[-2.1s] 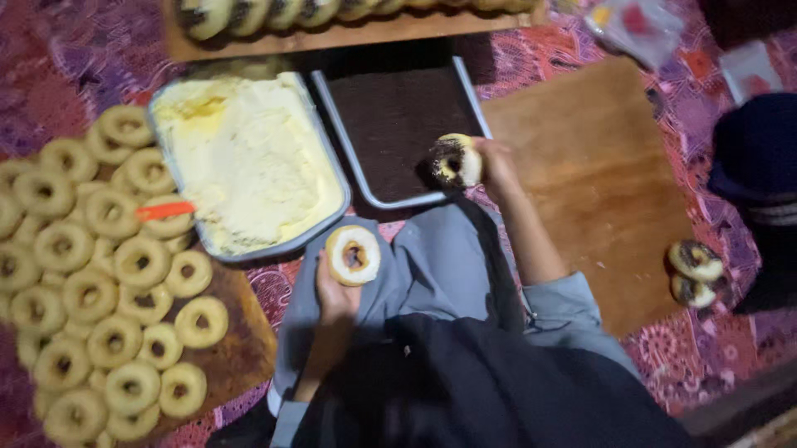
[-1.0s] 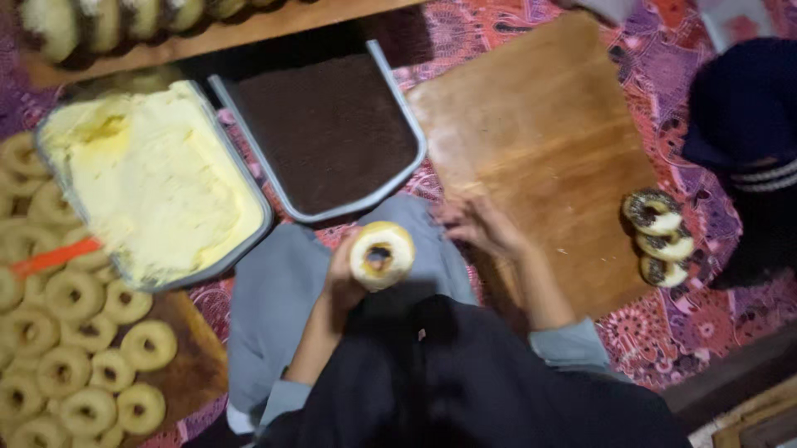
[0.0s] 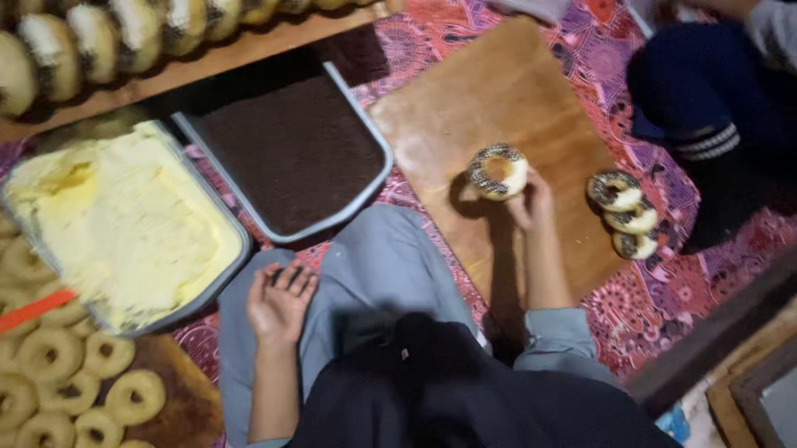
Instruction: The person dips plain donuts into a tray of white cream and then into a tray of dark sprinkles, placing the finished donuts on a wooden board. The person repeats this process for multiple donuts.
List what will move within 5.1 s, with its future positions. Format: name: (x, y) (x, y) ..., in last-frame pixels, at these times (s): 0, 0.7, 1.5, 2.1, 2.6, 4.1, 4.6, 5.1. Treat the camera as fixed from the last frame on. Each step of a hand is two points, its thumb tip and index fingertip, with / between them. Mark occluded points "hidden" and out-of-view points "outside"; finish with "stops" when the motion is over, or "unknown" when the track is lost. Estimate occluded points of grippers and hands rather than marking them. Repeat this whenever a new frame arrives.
ring donut: (498, 172) (579, 171) stops
ring donut: outside outside outside (218, 344) (120, 352) (169, 291) (249, 265) (347, 175)
ring donut: (135, 397) (135, 397) outside (183, 350) (164, 364) (188, 332) (203, 319) (248, 304)
left hand: (258, 273)/(277, 269) (138, 407)/(150, 403) outside (175, 349)/(189, 325) (131, 381)/(154, 344) (163, 343)/(171, 309) (173, 324)/(187, 290) (220, 303)/(240, 272)
right hand: (528, 172)/(518, 160) (595, 174)/(598, 174) (418, 182)/(410, 168) (247, 313)/(223, 300) (158, 343)/(142, 328) (177, 328)/(153, 296) (268, 277)/(234, 250) (357, 181)/(341, 166)

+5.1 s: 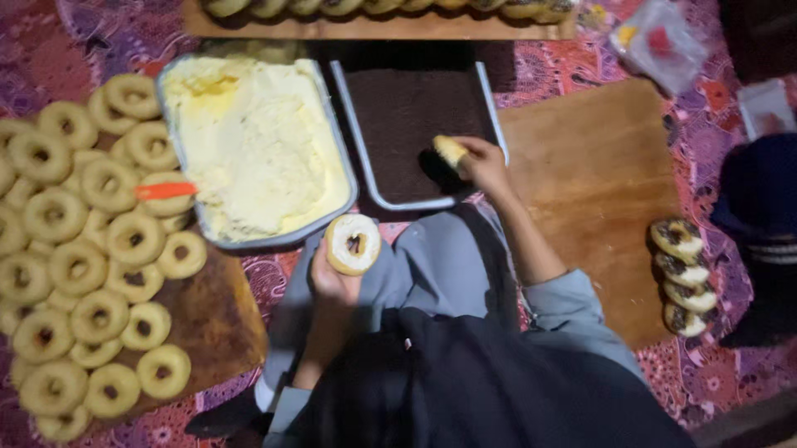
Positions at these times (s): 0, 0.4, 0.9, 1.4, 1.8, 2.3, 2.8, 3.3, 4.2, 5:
ring donut: (452, 156) (621, 185) (675, 195) (660, 193) stops
ring donut: (352, 244) (418, 225) (443, 227) (443, 141) (430, 152) (645, 171) (670, 164) (650, 168) stops
ring donut: (111, 389) (111, 389) (111, 389) (111, 389) (111, 389) (111, 389) (111, 389) (111, 389) (339, 243) (275, 179)
ring donut: (163, 371) (163, 371) (163, 371) (163, 371) (163, 371) (163, 371) (163, 371) (154, 387) (294, 270) (279, 256)
left hand: (322, 237)/(344, 215) (381, 218)/(406, 203) (406, 222)/(428, 211) (330, 239)/(346, 235) (313, 247)/(326, 240) (250, 251)/(271, 246) (215, 307)/(234, 297) (144, 369)/(131, 382) (287, 275)/(270, 269) (234, 268)/(259, 244)
right hand: (468, 162)/(456, 145) (641, 198)/(645, 184) (680, 205)/(681, 196) (439, 149)/(431, 140) (445, 152)/(436, 139) (664, 183)/(665, 170) (697, 177)/(709, 170) (568, 182)/(567, 175) (331, 238)/(327, 222) (279, 230)/(263, 215)

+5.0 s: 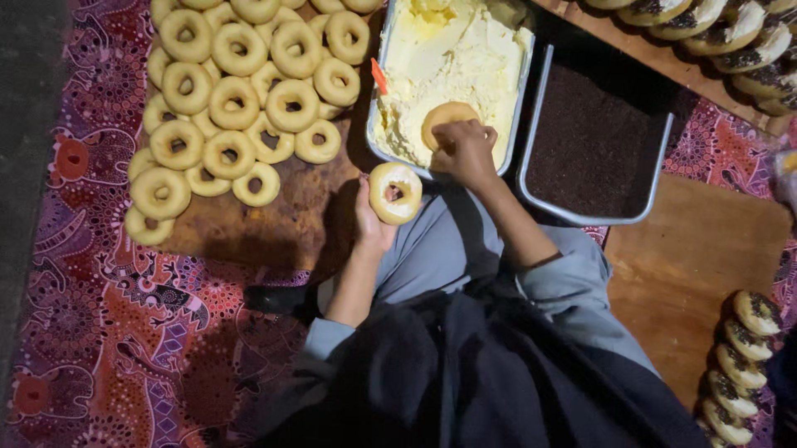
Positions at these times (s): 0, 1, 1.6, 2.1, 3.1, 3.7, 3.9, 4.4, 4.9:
ring donut: (450, 127) (453, 192) (534, 157) (595, 192) (757, 303) stops
ring donut: (395, 193) (433, 193) (430, 201) (458, 221) (548, 253) (592, 182) (621, 211) (791, 290) outside
left hand: (359, 181)/(390, 173) (416, 194)/(428, 176) (404, 184)/(433, 180) (435, 200)/(459, 199) (528, 227)/(543, 232) (457, 209)/(467, 213) (465, 205)/(475, 211) (468, 190)/(481, 199) (375, 201)/(392, 205)
right hand: (427, 173)/(424, 153) (459, 217)/(467, 189) (543, 182)/(548, 155) (624, 194)/(617, 178) (712, 275)/(683, 264) (579, 187)/(581, 174) (634, 215)/(628, 201) outside (796, 287)/outside

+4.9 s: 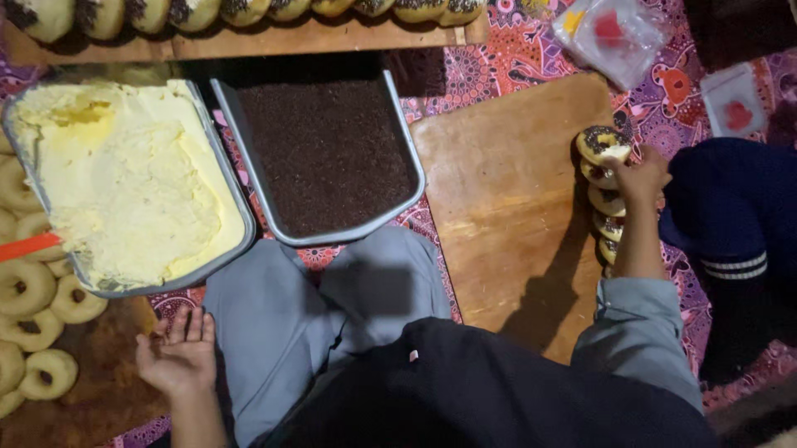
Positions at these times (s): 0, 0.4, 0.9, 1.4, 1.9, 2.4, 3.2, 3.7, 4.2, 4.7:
ring donut: (604, 146) (613, 161) (578, 155) stops
ring donut: outside outside outside outside (127, 319) (103, 340) (192, 269) (313, 198) (463, 190) (580, 128)
ring donut: outside outside outside (45, 357) (131, 346) (124, 346) (162, 325) (181, 325) (253, 286) (326, 248)
left hand: (133, 339)/(163, 326) (110, 382)/(137, 366) outside outside (133, 336)/(129, 321) (100, 333)/(128, 303) (160, 307)/(193, 282) (169, 302)/(211, 277) (227, 263)/(268, 247) (283, 246)/(319, 229)
right hand: (608, 156)/(640, 142) (586, 166)/(641, 132) (467, 184)/(511, 154) (412, 199)/(430, 183) (159, 327)/(160, 304) (134, 328)/(108, 312) (188, 317)/(165, 289) (306, 215)/(303, 188) (483, 203)/(474, 180) (602, 136)/(612, 128)

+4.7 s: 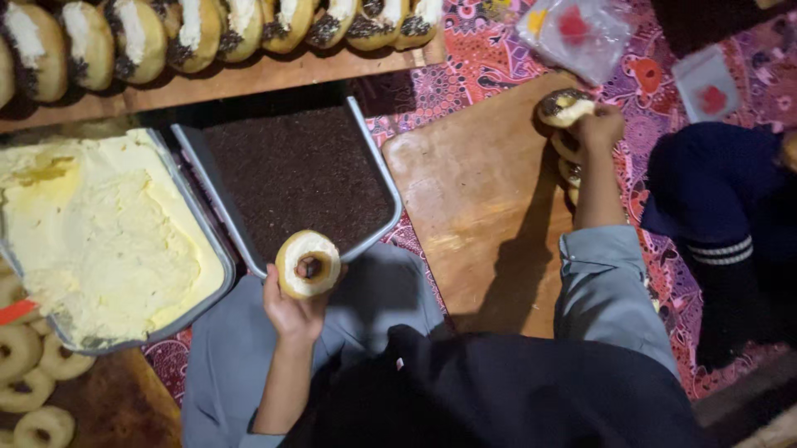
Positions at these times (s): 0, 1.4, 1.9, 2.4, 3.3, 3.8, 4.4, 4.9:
ring donut: (565, 108) (547, 125) stops
ring donut: (308, 264) (520, 145) (549, 90) (543, 95) (534, 104) stops
ring donut: outside outside outside outside (126, 392) (53, 338) (57, 422) (99, 408)
ring donut: outside outside outside outside (158, 388) (123, 392) (139, 396) (149, 396)
left hand: (269, 267)/(304, 244) (197, 314)/(217, 309) (127, 415)/(148, 403) (1, 381)/(0, 395) (149, 386)/(119, 372) (100, 400)/(120, 370) (107, 390)/(128, 357) (114, 390)/(140, 353)
right hand: (588, 112)/(598, 103) (543, 157)/(545, 144) (568, 68)/(572, 66) (470, 177)/(474, 172) (184, 347)/(175, 318) (116, 346)/(92, 340) (100, 408)/(74, 402) (168, 408)/(121, 393)

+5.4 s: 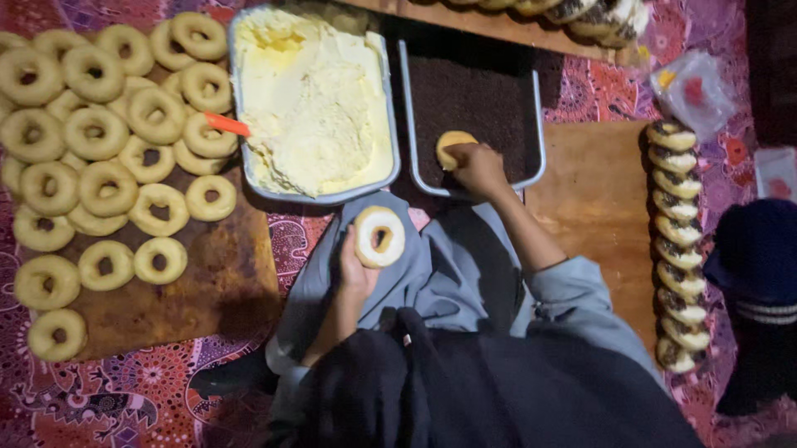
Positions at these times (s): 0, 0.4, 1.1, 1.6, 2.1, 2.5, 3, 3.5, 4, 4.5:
ring donut: (456, 151) (547, 214) (652, 356) (649, 359) (649, 359) (649, 359) hidden hidden hidden hidden
ring donut: (377, 236) (366, 233) (397, 237) (459, 263) (468, 156) (627, 276) (668, 332) (634, 337) stops
ring donut: (159, 260) (159, 260) (159, 260) (159, 260) (159, 260) (159, 260) (159, 260) (159, 260) (202, 263) (303, 257)
ring donut: (210, 198) (210, 198) (210, 198) (210, 198) (210, 198) (210, 198) (210, 198) (210, 198) (171, 263) (283, 265)
left hand: (348, 229)/(373, 217) (338, 225)/(360, 213) (369, 227)/(391, 213) (424, 235)/(440, 241) (290, 247)/(303, 248) (297, 222)/(313, 226) (276, 251)/(292, 248) (202, 220)/(193, 242) (197, 265)/(164, 277) (263, 251)/(288, 236)
right hand: (461, 167)/(454, 147) (568, 230)/(561, 212) (681, 371)/(676, 361) (484, 230)/(463, 227) (468, 161)/(466, 153) (645, 288)/(640, 277) (665, 310)/(669, 305) (622, 284)/(624, 278) (530, 227)/(531, 218) (323, 272)/(311, 251)

